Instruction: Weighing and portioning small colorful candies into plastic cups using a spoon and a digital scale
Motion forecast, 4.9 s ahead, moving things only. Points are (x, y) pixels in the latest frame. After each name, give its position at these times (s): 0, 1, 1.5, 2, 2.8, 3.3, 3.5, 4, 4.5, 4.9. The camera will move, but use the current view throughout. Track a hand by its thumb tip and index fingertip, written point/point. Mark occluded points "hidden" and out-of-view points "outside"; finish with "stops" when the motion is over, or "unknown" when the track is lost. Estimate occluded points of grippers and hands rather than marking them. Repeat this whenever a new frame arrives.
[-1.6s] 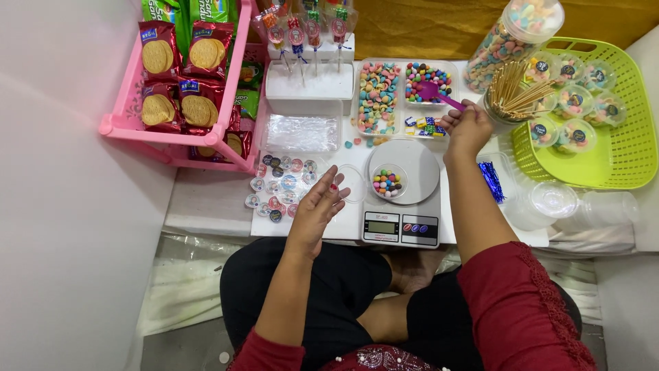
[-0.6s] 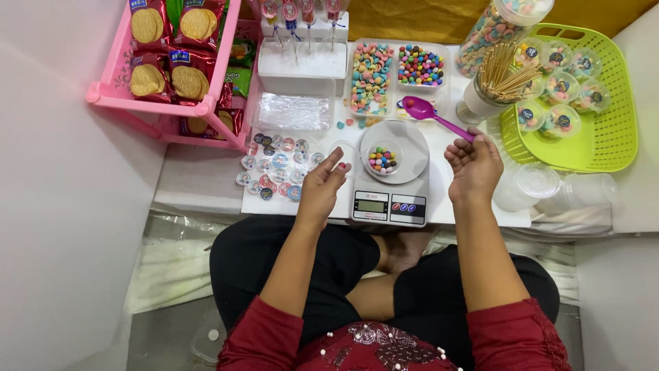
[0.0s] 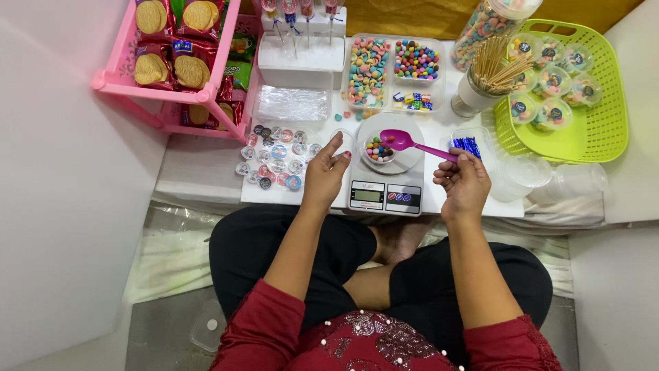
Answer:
purple plastic spoon: (414, 145) (441, 94) (430, 62) (427, 72) (430, 102) (419, 150) (415, 154) (423, 138) (438, 75) (426, 75)
left hand: (347, 156)/(337, 133) (352, 151)/(350, 133) (358, 146)/(360, 130) (359, 144)/(359, 128) (358, 145)/(354, 130) stops
right hand: (462, 157)/(453, 151) (474, 114)/(466, 104) (453, 73)/(448, 66) (457, 85)/(452, 79) (474, 124)/(468, 117) (467, 162)/(459, 157) (458, 167)/(448, 161) (470, 156)/(460, 149) (460, 83)/(455, 77) (454, 89)/(449, 84)

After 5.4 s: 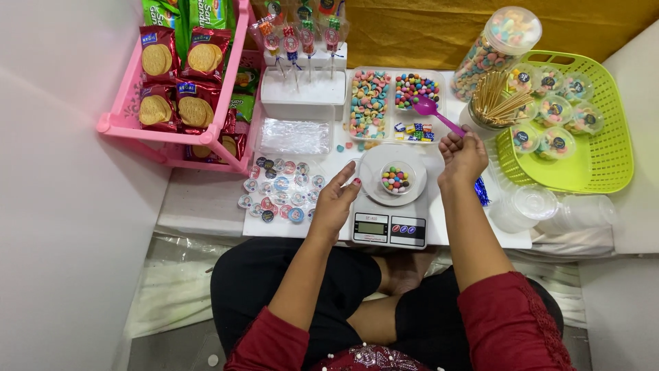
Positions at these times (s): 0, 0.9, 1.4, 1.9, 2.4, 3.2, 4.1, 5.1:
purple plastic spoon: (437, 114) (420, 181) (441, 149) (432, 105) (426, 106) (438, 151) (416, 188) (427, 101)
right hand: (469, 134)/(465, 128) (455, 198)/(447, 191) (479, 168)/(470, 160) (453, 108)/(446, 104) (457, 121)/(451, 116) (490, 169)/(481, 163) (450, 204)/(440, 200) (453, 106)/(447, 102)

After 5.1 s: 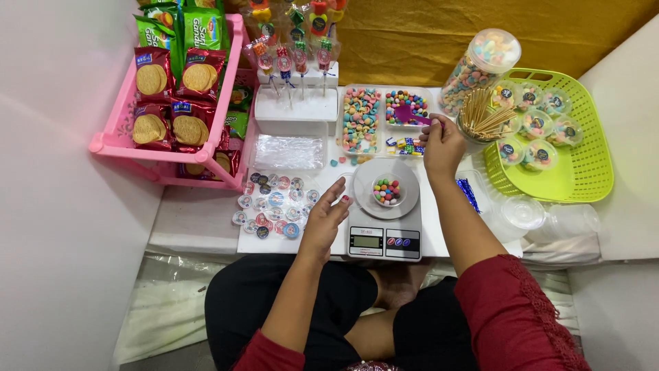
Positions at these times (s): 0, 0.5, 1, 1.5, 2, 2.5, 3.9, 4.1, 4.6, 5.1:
purple plastic spoon: (413, 116) (414, 123) (423, 139) (411, 192) (401, 193) (398, 203) (419, 123) (419, 123) (416, 123) (420, 126)
right hand: (438, 121)/(432, 117) (442, 137)/(437, 131) (465, 158)/(459, 153) (455, 202)/(447, 197) (440, 206)/(431, 202) (428, 211)/(418, 211) (445, 135)/(441, 130) (445, 142)/(441, 137) (441, 135)/(437, 131) (448, 148)/(443, 141)

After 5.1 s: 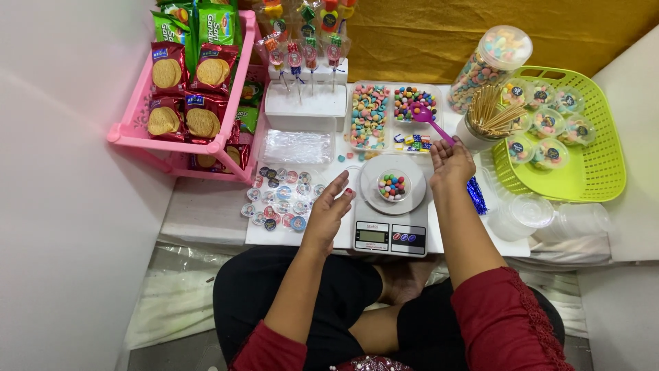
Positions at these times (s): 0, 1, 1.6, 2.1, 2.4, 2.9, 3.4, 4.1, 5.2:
purple plastic spoon: (431, 122) (430, 194) (424, 195) (436, 133) (431, 113) (430, 115) (433, 125) (421, 191) (441, 154)
right hand: (459, 144)/(454, 137) (474, 210)/(466, 203) (464, 211)/(456, 204) (463, 143)/(458, 136) (448, 113)/(441, 112) (458, 126)/(453, 122) (467, 147)/(463, 140) (468, 194)/(459, 190) (481, 171)/(473, 164)

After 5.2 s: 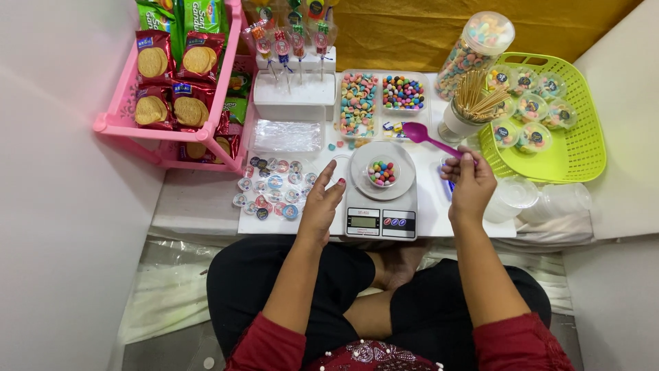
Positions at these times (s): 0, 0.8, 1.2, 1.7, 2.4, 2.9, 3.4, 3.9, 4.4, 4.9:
purple plastic spoon: (429, 140) (418, 108) (419, 111) (429, 147) (409, 183) (405, 175) (406, 174) (428, 139) (414, 106) (411, 105)
right hand: (467, 155)/(460, 149) (446, 119)/(441, 115) (450, 129)/(445, 124) (473, 162)/(466, 157) (448, 192)/(440, 188) (439, 188)/(431, 182) (437, 188)/(429, 183) (459, 156)/(453, 149) (435, 109)/(431, 105) (436, 111)/(432, 108)

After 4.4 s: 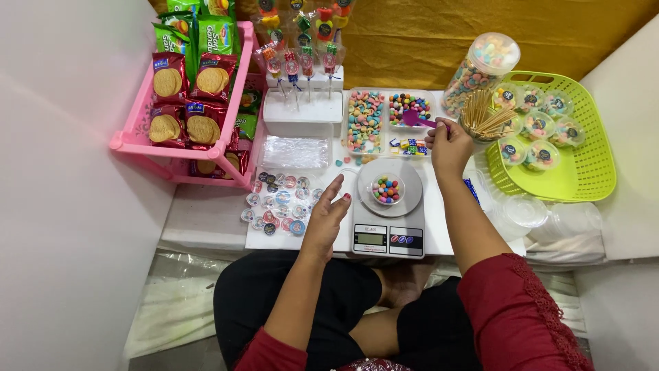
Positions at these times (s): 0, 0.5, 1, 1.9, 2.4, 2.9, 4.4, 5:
purple plastic spoon: (420, 121) (417, 119) (431, 129) (401, 191) (434, 154) (428, 120) (429, 127) (421, 177)
right hand: (441, 124)/(437, 120) (442, 125)/(438, 122) (463, 144)/(459, 140) (427, 211)/(421, 206) (463, 171)/(456, 164) (446, 124)/(441, 120) (457, 148)/(452, 141) (463, 197)/(456, 190)

